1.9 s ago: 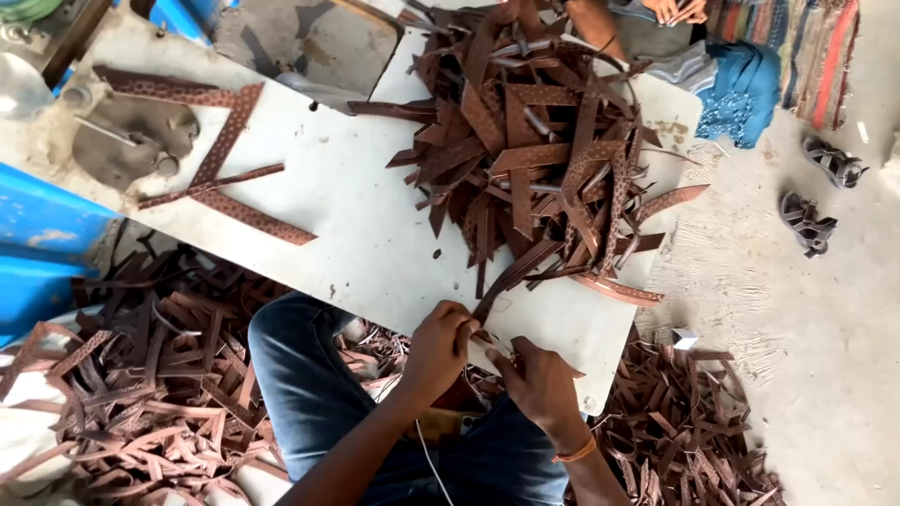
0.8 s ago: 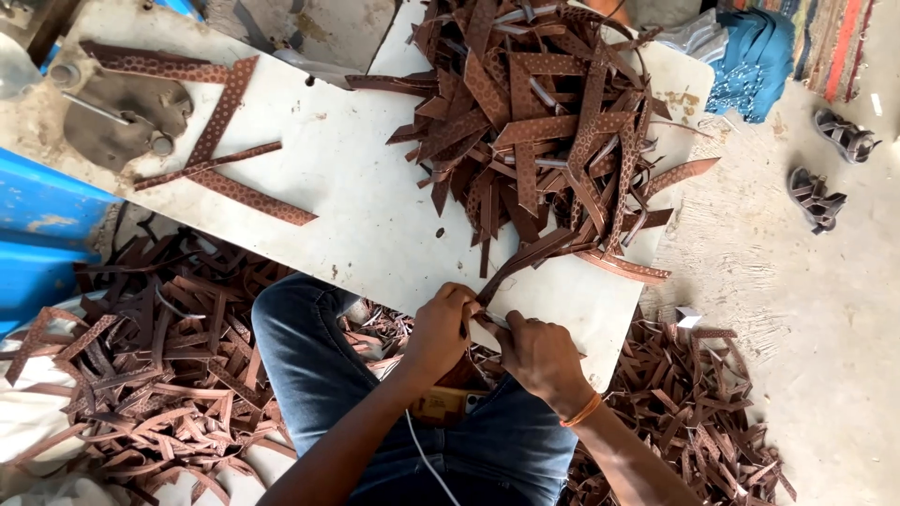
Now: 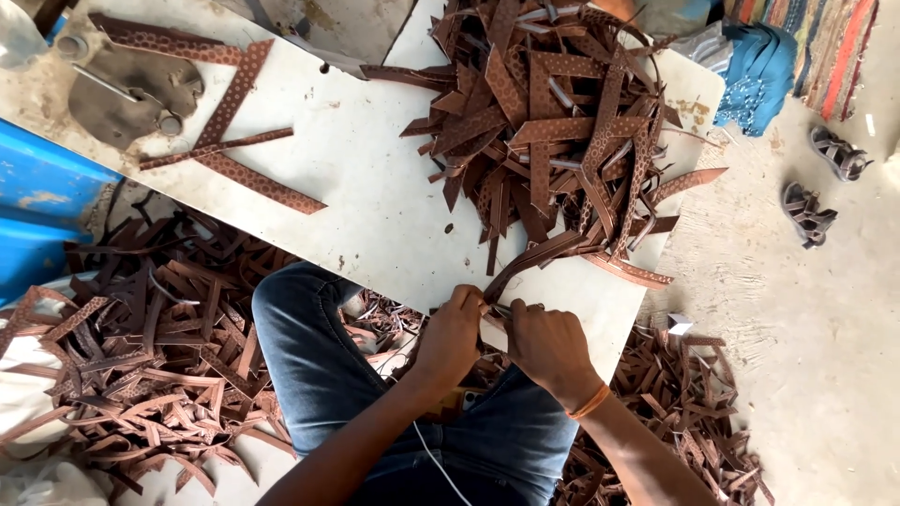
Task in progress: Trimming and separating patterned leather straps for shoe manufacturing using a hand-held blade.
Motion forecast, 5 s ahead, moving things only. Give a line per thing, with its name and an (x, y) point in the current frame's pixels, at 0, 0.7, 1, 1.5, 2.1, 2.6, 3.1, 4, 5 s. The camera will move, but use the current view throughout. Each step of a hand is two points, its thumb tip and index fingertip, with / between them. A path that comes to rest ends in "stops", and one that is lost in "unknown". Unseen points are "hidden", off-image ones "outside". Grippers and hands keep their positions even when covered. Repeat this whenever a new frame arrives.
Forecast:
left hand: (475, 324)/(476, 308) (474, 336)/(473, 312) (473, 306)/(472, 303) (469, 298)/(471, 298) (471, 303)/(472, 302) (468, 300)/(467, 300) (466, 308)/(460, 304) (456, 297)/(458, 302) (459, 299)/(460, 306)

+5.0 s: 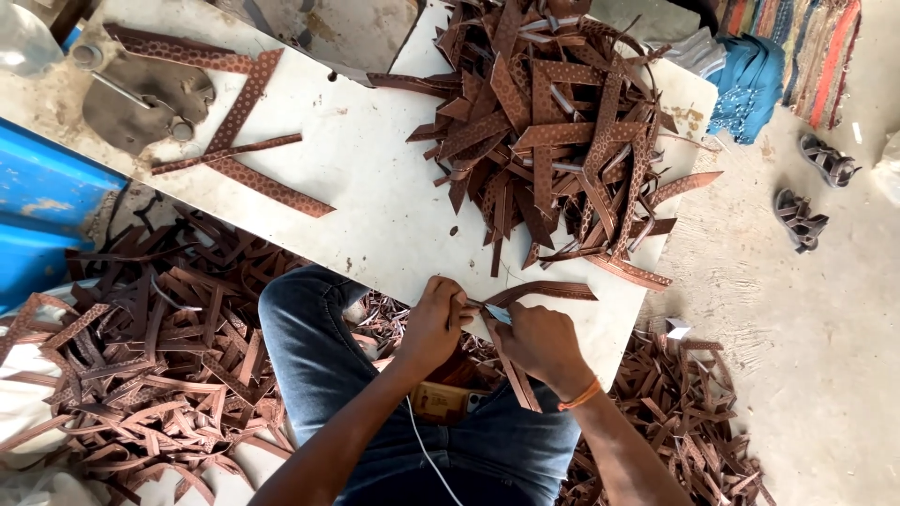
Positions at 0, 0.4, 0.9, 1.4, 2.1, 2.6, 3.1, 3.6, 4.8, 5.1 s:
small blue-handled cutting blade: (495, 312) (495, 310) (508, 338) hidden hidden (541, 316) (501, 327) (516, 329) (503, 319) (504, 321)
brown V-shaped leather strap: (496, 301) (499, 299) (506, 325) (437, 340) hidden hidden hidden hidden hidden hidden
brown V-shaped leather strap: (619, 268) (619, 268) (619, 268) (619, 268) (556, 292) (492, 291) (489, 298) stops
left hand: (462, 296)/(462, 302) (466, 297)/(463, 300) (462, 318)/(469, 320) (399, 324)/(405, 318) (458, 338)/(447, 338) (486, 320)/(491, 302) (492, 322)/(485, 310) (484, 310)/(482, 310) (487, 327)/(485, 309) (481, 307)/(479, 307)
right hand: (497, 324)/(520, 333) (495, 321)/(515, 324) (491, 345)/(497, 336) (411, 397)/(411, 380) (577, 326)/(576, 324) (532, 318)/(537, 305) (498, 341)/(496, 349) (509, 336)/(525, 338) (498, 327)/(522, 338) (498, 324)/(519, 338)

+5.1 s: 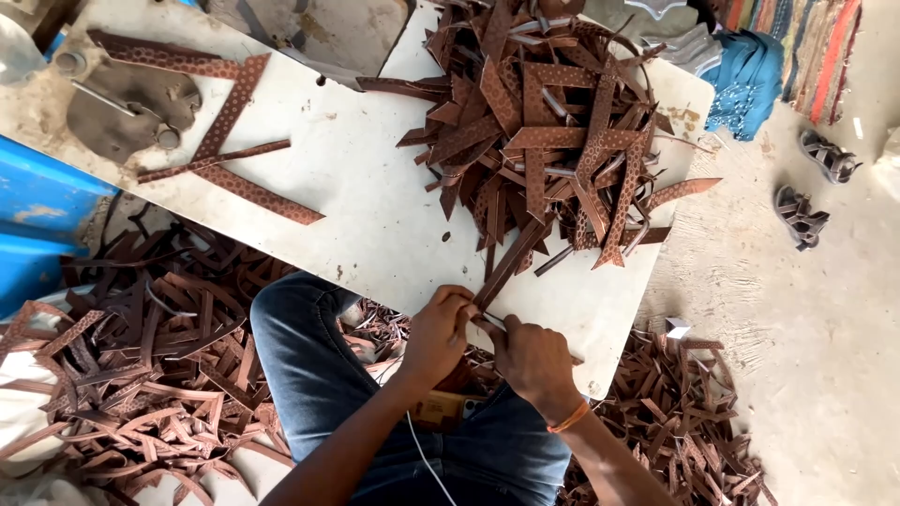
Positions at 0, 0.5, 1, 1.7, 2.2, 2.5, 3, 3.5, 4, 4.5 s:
left hand: (470, 309)/(468, 309) (469, 311)/(467, 309) (462, 301)/(460, 303) (460, 315)/(467, 313) (461, 300)/(463, 301) (452, 284)/(458, 287) (469, 298)/(469, 292) stops

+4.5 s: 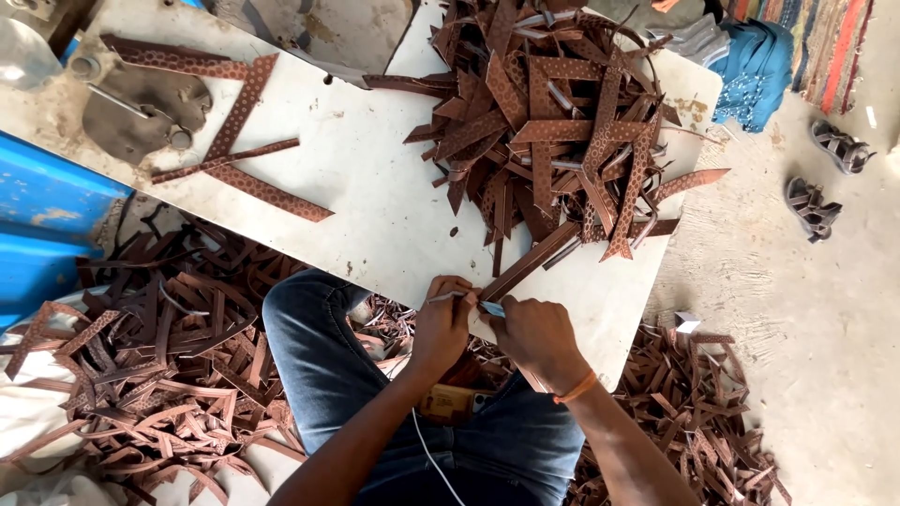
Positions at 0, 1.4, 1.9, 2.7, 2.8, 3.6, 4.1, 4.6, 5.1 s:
small blue-handled cutting blade: (491, 308) hidden hidden hidden hidden hidden hidden (536, 333) (517, 325)
brown V-shaped leather strap: (488, 294) (364, 358) hidden hidden hidden hidden hidden hidden hidden
brown V-shaped leather strap: (641, 136) (641, 136) (635, 152) (490, 334) (492, 336) (491, 289) (492, 295) (496, 303) (500, 302)
left hand: (471, 295)/(474, 293) (427, 346)/(436, 348) (422, 345)/(425, 344) (446, 346)/(482, 348) (465, 336)/(486, 341) (492, 282)/(489, 264) (495, 321)/(492, 302) (499, 305)/(492, 309) (500, 302)/(490, 308)
right hand: (492, 318)/(513, 326) (374, 424)/(364, 392) (641, 184)/(672, 175) (532, 355)/(529, 344) (526, 362)/(516, 346) (548, 343)/(551, 326) (540, 323)/(532, 316) (521, 344)/(533, 338) (508, 334)/(531, 338)

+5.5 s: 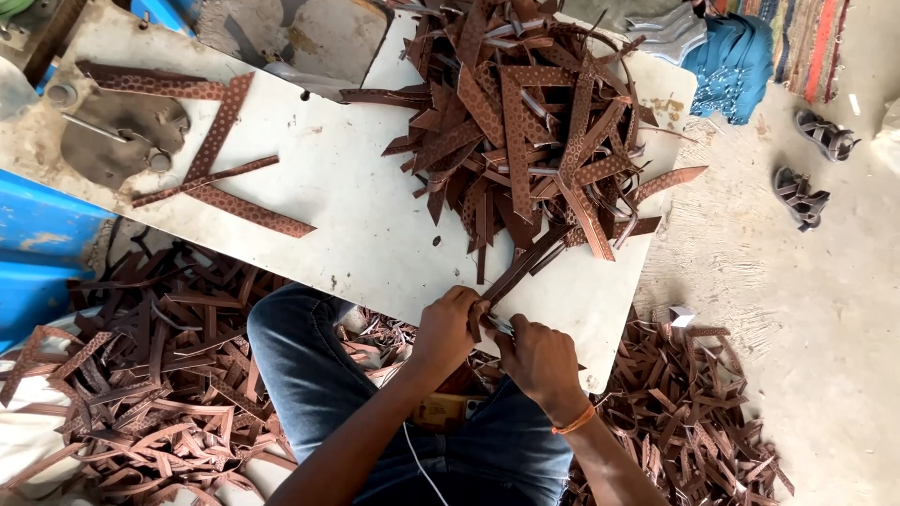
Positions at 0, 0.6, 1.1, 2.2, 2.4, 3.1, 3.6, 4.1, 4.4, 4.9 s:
small blue-handled cutting blade: (499, 326) (500, 323) (503, 324) (501, 319) (501, 319) (496, 318) (495, 315) (495, 317) (489, 311) (496, 316)

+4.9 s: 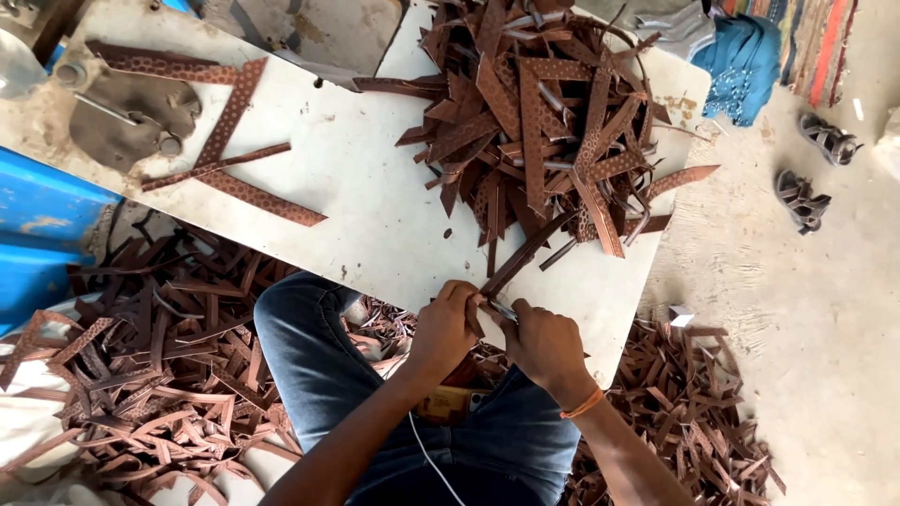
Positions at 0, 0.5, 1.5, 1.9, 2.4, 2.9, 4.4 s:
small blue-handled cutting blade: (502, 311) (498, 302) (493, 307) (492, 309) (496, 307) (491, 298) (477, 323)
brown V-shaped leather strap: (488, 291) (491, 288) (487, 293) (487, 289) (487, 289) (488, 286) (457, 305)
left hand: (477, 300)/(472, 301) (481, 316)/(476, 302) (467, 298)/(465, 295) (475, 294)/(471, 295) (474, 293)/(468, 295) (478, 303)/(473, 304) (426, 308)/(428, 303)
right hand: (502, 319)/(521, 321) (502, 316)/(516, 323) (493, 317)/(510, 321) (494, 317)/(508, 322) (490, 314)/(510, 319) (494, 312)/(508, 315) (475, 332)/(487, 304)

